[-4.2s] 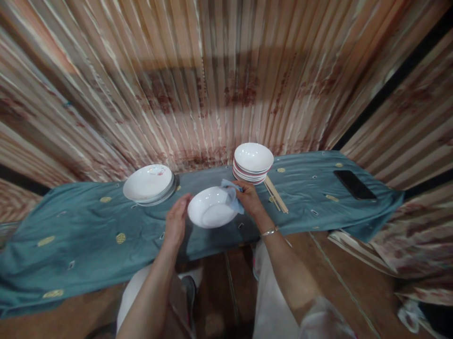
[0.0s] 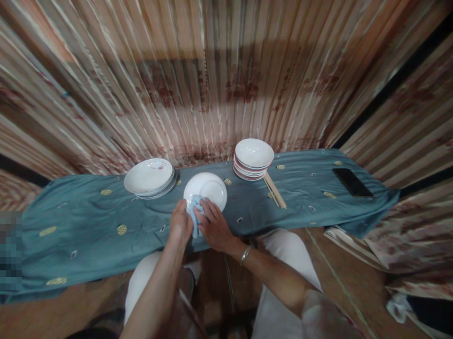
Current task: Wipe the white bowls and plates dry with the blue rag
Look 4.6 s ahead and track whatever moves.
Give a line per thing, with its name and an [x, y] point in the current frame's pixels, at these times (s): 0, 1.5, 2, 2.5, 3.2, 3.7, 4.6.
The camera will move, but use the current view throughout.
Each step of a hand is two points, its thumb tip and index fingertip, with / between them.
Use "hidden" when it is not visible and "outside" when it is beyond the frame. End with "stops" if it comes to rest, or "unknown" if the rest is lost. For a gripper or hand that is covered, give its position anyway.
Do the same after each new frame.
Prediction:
blue rag: [195, 213] [213, 192] [203, 205] [196, 211] [210, 203] [194, 210] [213, 185]
left hand: [189, 197]/[187, 202] [180, 199]/[185, 192] [176, 198]/[183, 190] [181, 197]/[186, 196] [185, 195]/[188, 196] [186, 195]/[188, 198] [190, 197]/[193, 198]
right hand: [199, 226]/[193, 209] [219, 194]/[224, 181] [205, 215]/[210, 195] [199, 221]/[196, 203] [211, 213]/[212, 193] [200, 219]/[191, 207] [218, 183]/[218, 172]

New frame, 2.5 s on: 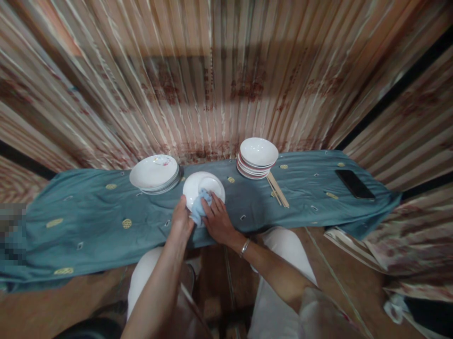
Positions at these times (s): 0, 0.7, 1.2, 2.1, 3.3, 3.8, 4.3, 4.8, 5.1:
plain white plate: [204, 194] [207, 193] [208, 191] [212, 191] [203, 186] [208, 186] [216, 191] [215, 196] [214, 197]
blue rag: [200, 207] [213, 200] [198, 206] [217, 182] hidden [212, 198] [221, 211] [228, 213] [230, 216]
left hand: [185, 193]/[190, 192] [190, 191]/[193, 192] [191, 191]/[193, 194] [195, 193]/[198, 194] [186, 185]/[188, 188] [195, 188]/[198, 197] [218, 203]/[218, 206] [199, 202]/[192, 197] [203, 205]/[202, 206]
right hand: [203, 217]/[200, 199] [214, 209]/[216, 190] [204, 215]/[195, 203] [223, 180]/[222, 169] unknown

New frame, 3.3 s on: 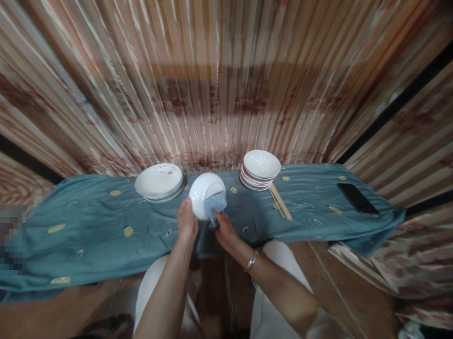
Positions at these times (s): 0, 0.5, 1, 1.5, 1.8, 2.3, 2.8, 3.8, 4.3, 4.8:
plain white plate: [207, 196] [212, 195] [220, 201] [219, 206] [217, 207] [217, 210] [219, 211] stops
blue rag: hidden [216, 209] [225, 222] [231, 224] [233, 228] [233, 208] [227, 203] [208, 218] [221, 227] [226, 203]
left hand: [191, 195]/[193, 197] [200, 198]/[202, 207] [222, 213]/[222, 217] [203, 212]/[196, 207] [206, 215]/[205, 216] [210, 223]/[205, 214] [213, 226]/[201, 210] stops

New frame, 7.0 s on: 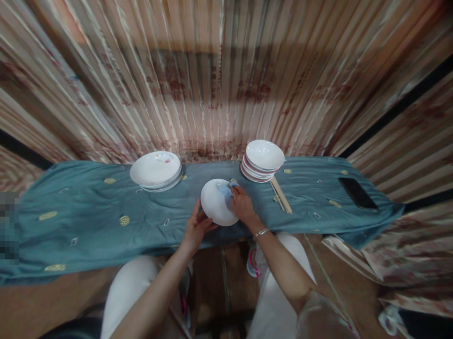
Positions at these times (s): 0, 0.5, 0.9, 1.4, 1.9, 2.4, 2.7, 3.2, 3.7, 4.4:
plain white plate: [222, 202] [221, 203] [221, 202] [222, 202] [221, 202] [220, 201] [231, 201] [258, 205] [267, 208] [267, 208]
blue rag: [226, 192] [212, 183] [206, 208] [226, 211] [217, 194] [218, 217] [236, 215] [263, 207] [275, 205] [270, 206]
left hand: [214, 218]/[200, 198] [214, 218]/[200, 199] [212, 218]/[199, 199] [213, 218]/[199, 198] [214, 219]/[200, 199] [212, 218]/[200, 199] [224, 218]/[211, 199] [252, 219]/[240, 197] [260, 222]/[249, 202] [254, 217]/[243, 201]
right hand: [233, 196]/[228, 190] [214, 196]/[209, 183] [212, 211]/[203, 212] [233, 211]/[230, 216] [222, 200]/[215, 195] [224, 217]/[216, 220] [240, 211]/[239, 218] [269, 205]/[268, 207] [281, 204]/[278, 205] [272, 200]/[271, 207]

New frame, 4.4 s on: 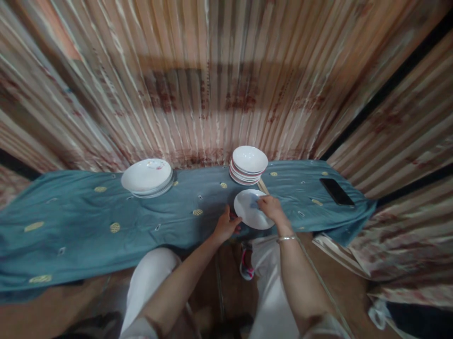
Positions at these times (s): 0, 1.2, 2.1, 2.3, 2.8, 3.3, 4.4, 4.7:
blue rag: [258, 207] [174, 192] [173, 190] [179, 194] [205, 227] [209, 204] [192, 194] [202, 194]
white plate with floral print: [147, 175] [147, 175] [149, 178] [154, 179] [184, 196] [196, 207] stops
left hand: [242, 218]/[233, 204] [145, 192]/[134, 185] [143, 195]/[141, 197] [145, 195]/[146, 196] [170, 202]/[168, 200] [180, 206]/[176, 196] [177, 203]/[182, 195] [176, 202]/[180, 195]
right hand: [260, 202]/[259, 208] [168, 180]/[173, 190] [171, 178]/[175, 182] [179, 182]/[179, 190] [201, 206]/[202, 218] [213, 205]/[210, 201] [195, 206]/[187, 193] [202, 209]/[196, 194]

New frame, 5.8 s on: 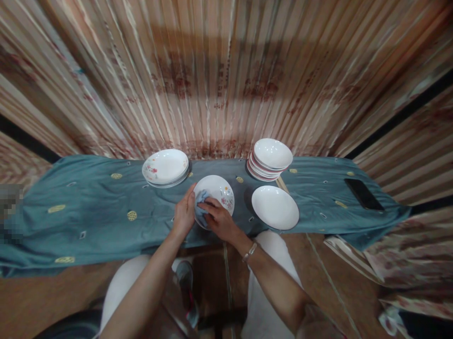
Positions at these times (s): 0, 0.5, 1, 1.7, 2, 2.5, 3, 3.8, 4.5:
blue rag: [202, 203] [214, 195] [216, 213] [205, 186] [215, 187] [228, 205] [222, 227] [207, 193] [211, 224]
right hand: [206, 214]/[195, 206] [216, 200]/[210, 191] [218, 220]/[211, 215] [206, 191]/[202, 181] [218, 185]/[216, 180] [236, 201]/[235, 200] [227, 230]/[220, 228] [212, 194]/[207, 183] [215, 224]/[205, 217]

